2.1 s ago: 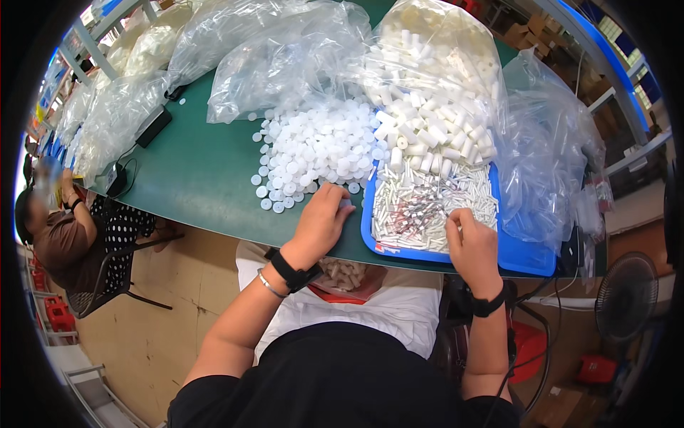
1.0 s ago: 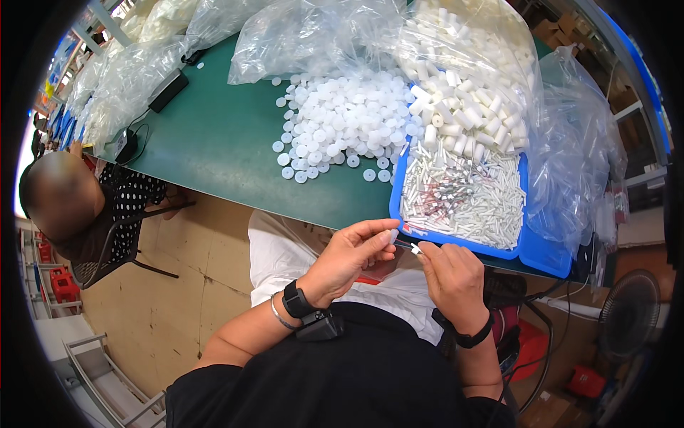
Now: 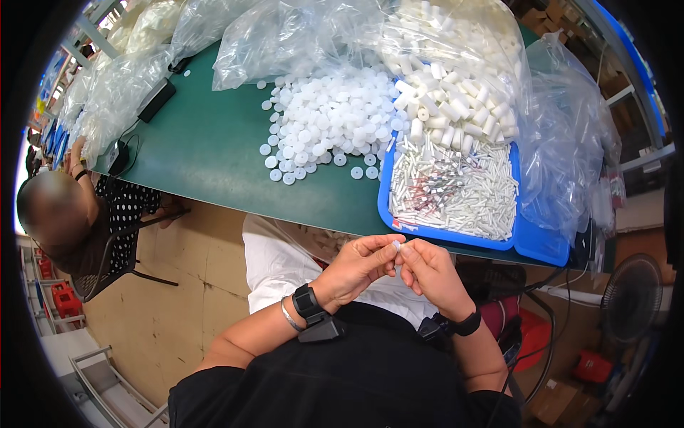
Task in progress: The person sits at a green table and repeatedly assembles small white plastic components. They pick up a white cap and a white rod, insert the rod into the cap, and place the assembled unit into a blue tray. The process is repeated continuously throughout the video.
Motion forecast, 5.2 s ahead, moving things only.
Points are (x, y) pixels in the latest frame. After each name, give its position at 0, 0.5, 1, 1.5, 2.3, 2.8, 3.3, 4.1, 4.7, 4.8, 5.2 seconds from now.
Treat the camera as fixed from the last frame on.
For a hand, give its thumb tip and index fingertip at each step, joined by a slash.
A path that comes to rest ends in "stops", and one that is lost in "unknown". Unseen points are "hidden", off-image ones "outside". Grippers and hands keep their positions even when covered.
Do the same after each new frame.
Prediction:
translucent white round cap: (395, 245) (378, 228) (367, 210) (370, 210) (363, 210) (367, 212) (363, 212) (380, 218) (393, 245) (395, 252) (398, 255)
thin white rod with metal tip: (399, 260) (389, 248) (385, 222) (389, 222) (380, 219) (380, 219) (376, 223) (393, 237) (396, 265) (398, 272) (405, 279)
small white plastic sleeve: hidden hidden hidden (409, 233) (401, 228) (394, 227) (386, 230) (400, 246) (399, 275) (399, 283) (407, 286)
white plastic cylinder: hidden hidden hidden hidden hidden hidden hidden (411, 212) (402, 259) (401, 268) (400, 270)
left hand: (390, 245)/(404, 239) (367, 223)/(383, 222) (357, 207)/(371, 201) (359, 208)/(373, 202) (351, 207)/(365, 201) (356, 210)/(371, 203) (355, 210)/(367, 203) (369, 212)/(388, 209) (388, 241)/(399, 242) (390, 244)/(401, 247) (394, 251)/(404, 251)
right hand: (405, 247)/(397, 264) (399, 216)/(400, 212) (413, 240)/(414, 234) (413, 239)/(416, 232) (411, 233)/(413, 227) (403, 233)/(405, 227) (402, 197)/(394, 192) (423, 219)/(417, 205) (409, 260)/(399, 252) (406, 267)/(397, 258) (406, 271)/(405, 261)

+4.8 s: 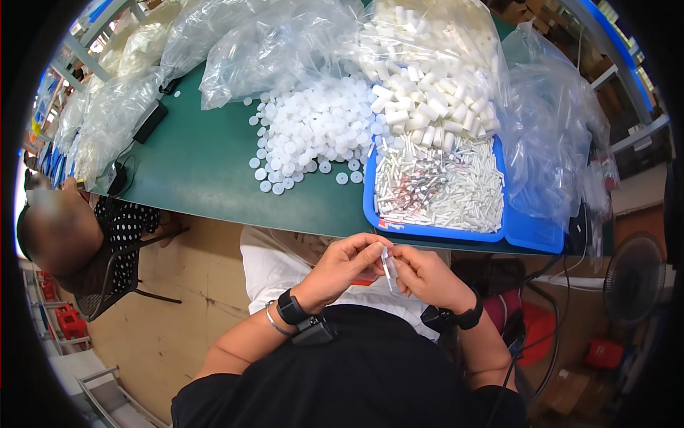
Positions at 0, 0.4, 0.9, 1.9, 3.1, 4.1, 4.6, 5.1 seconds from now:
thin white rod with metal tip: (388, 271) (396, 277) (408, 284) hidden hidden hidden hidden hidden
white plastic cylinder: (392, 267) (391, 269) (396, 267) (373, 244) (372, 266) (355, 265) hidden hidden
left hand: (378, 244)/(390, 247) (383, 251)/(393, 251) (396, 265)/(401, 258) (373, 234)/(381, 236) (366, 246)/(389, 236) (344, 244)/(364, 252) (337, 223)/(345, 226) (349, 187)/(347, 174)
right hand: (396, 266)/(387, 258) (396, 270)/(395, 261) (517, 200)/(518, 197) (397, 264)/(401, 247) (373, 268)/(375, 256) (351, 270)/(354, 257) (429, 219)/(431, 213) (447, 155)/(453, 156)

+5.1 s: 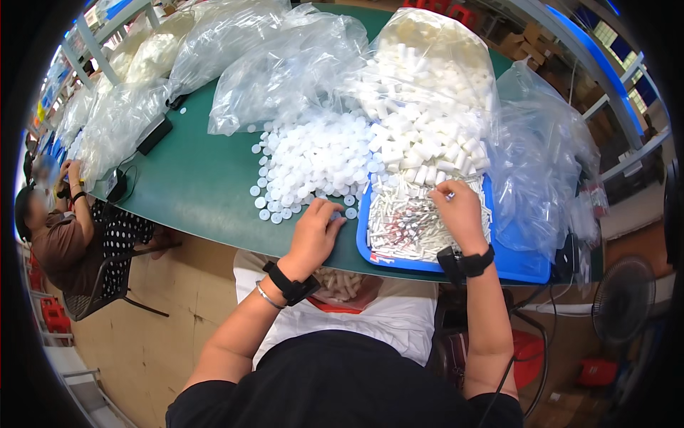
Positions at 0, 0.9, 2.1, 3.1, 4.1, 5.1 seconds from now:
translucent white round cap: (336, 216) (358, 268) (361, 274) (356, 262) (351, 249) (356, 258)
thin white rod with metal tip: (449, 196) (377, 274) (384, 283) (369, 277) (367, 257) (371, 267)
left hand: (343, 221)/(342, 209) (346, 264)/(361, 260) (353, 271)/(365, 266) (346, 258)/(362, 261) (342, 248)/(355, 242) (347, 253)/(363, 253)
right hand: (437, 193)/(442, 194) (386, 281)/(389, 279) (391, 285)/(397, 287) (387, 252)/(388, 244) (393, 270)/(396, 263) (433, 198)/(429, 189)

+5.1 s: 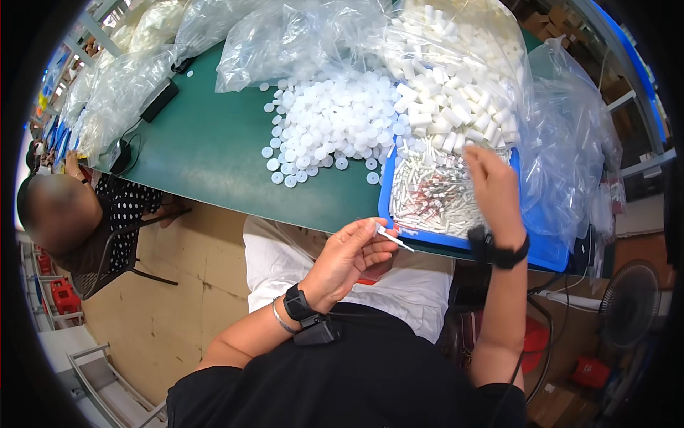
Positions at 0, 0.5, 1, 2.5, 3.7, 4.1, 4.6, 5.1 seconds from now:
translucent white round cap: (378, 228) (381, 230) (415, 250) hidden hidden hidden hidden hidden
thin white rod with metal tip: (393, 239) (394, 245) (418, 270) (423, 265) hidden hidden hidden hidden
small white plastic sleeve: (404, 245) (400, 254) (420, 279) hidden hidden hidden hidden hidden
white plastic cylinder: hidden (472, 146) hidden (407, 259) (389, 246) (398, 257) (382, 257) (383, 261)
left hand: (368, 222)/(385, 222) (369, 219)/(391, 221) (406, 240)/(424, 237) (405, 243)/(412, 252) (404, 247)/(410, 241) (392, 238)/(416, 233) (368, 234)/(398, 231) (366, 239)/(396, 235)
right hand: (464, 169)/(460, 159) (477, 155)/(477, 143) (428, 247)/(421, 238) (546, 214)/(555, 201) (416, 262)/(415, 245) (392, 259)/(396, 248) (373, 263)/(381, 248) (376, 265)/(381, 253)

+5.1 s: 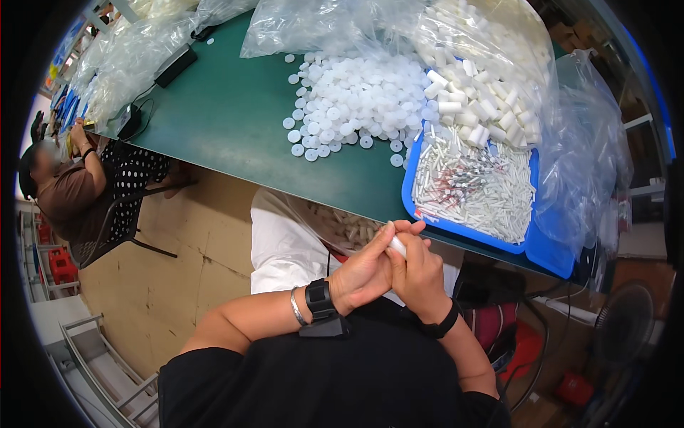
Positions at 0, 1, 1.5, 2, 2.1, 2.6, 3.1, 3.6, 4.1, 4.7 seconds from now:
translucent white round cap: hidden hidden hidden (396, 160) (396, 160) (396, 160) (398, 177) (400, 195) (406, 221) (415, 226)
thin white rod with metal tip: hidden hidden hidden hidden hidden hidden (469, 186) (445, 202) (419, 222) (419, 226)
left hand: (384, 221)/(414, 220) (387, 219)/(415, 233) (391, 220)/(419, 235) (384, 225)/(413, 231) (378, 228)/(404, 232) (352, 216)/(364, 226) (393, 174)/(402, 158) (402, 196)/(408, 183) (398, 213)/(411, 212) (406, 224)/(413, 218)
right hand: (391, 250)/(398, 237) (449, 255)/(442, 251) (461, 273)/(463, 262) (396, 255)/(394, 255) (386, 258)/(389, 252) (406, 247)/(411, 235) (479, 194)/(479, 191) (458, 219)/(452, 208) (422, 232)/(424, 229) (422, 236)/(427, 234)

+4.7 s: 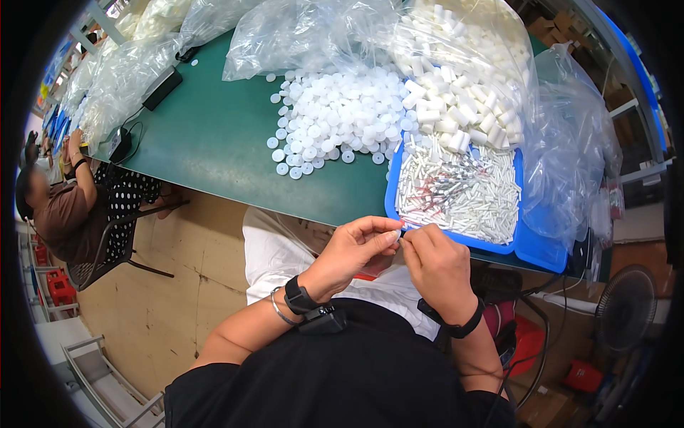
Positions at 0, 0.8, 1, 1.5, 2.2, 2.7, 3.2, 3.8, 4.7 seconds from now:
translucent white round cap: (400, 235) (395, 234) (400, 241) (387, 228) (375, 206) (375, 207) (391, 216) (384, 218) (402, 238)
thin white rod with metal tip: (404, 235) (402, 240) (404, 246) (399, 244) (393, 217) (392, 217) (395, 221) (396, 235) (407, 256)
small white plastic sleeve: hidden hidden hidden hidden (413, 226) (408, 225) (406, 233) (403, 243) (410, 265)
white plastic cylinder: hidden hidden hidden hidden hidden hidden hidden (460, 146) (423, 242)
left hand: (391, 235)/(398, 228) (388, 234)/(402, 229) (392, 240)/(406, 238) (375, 220)/(388, 226) (365, 203)/(378, 200) (365, 204)/(377, 200) (381, 214)/(393, 211) (373, 210)/(392, 212) (393, 231)/(404, 233)
right hand: (408, 244)/(412, 243) (405, 245)/(400, 256) (410, 244)/(403, 258) (422, 227)/(416, 232) (415, 226)/(419, 220) (415, 231)/(418, 224) (399, 227)/(398, 228) (462, 151)/(464, 137) (431, 237)/(419, 234)

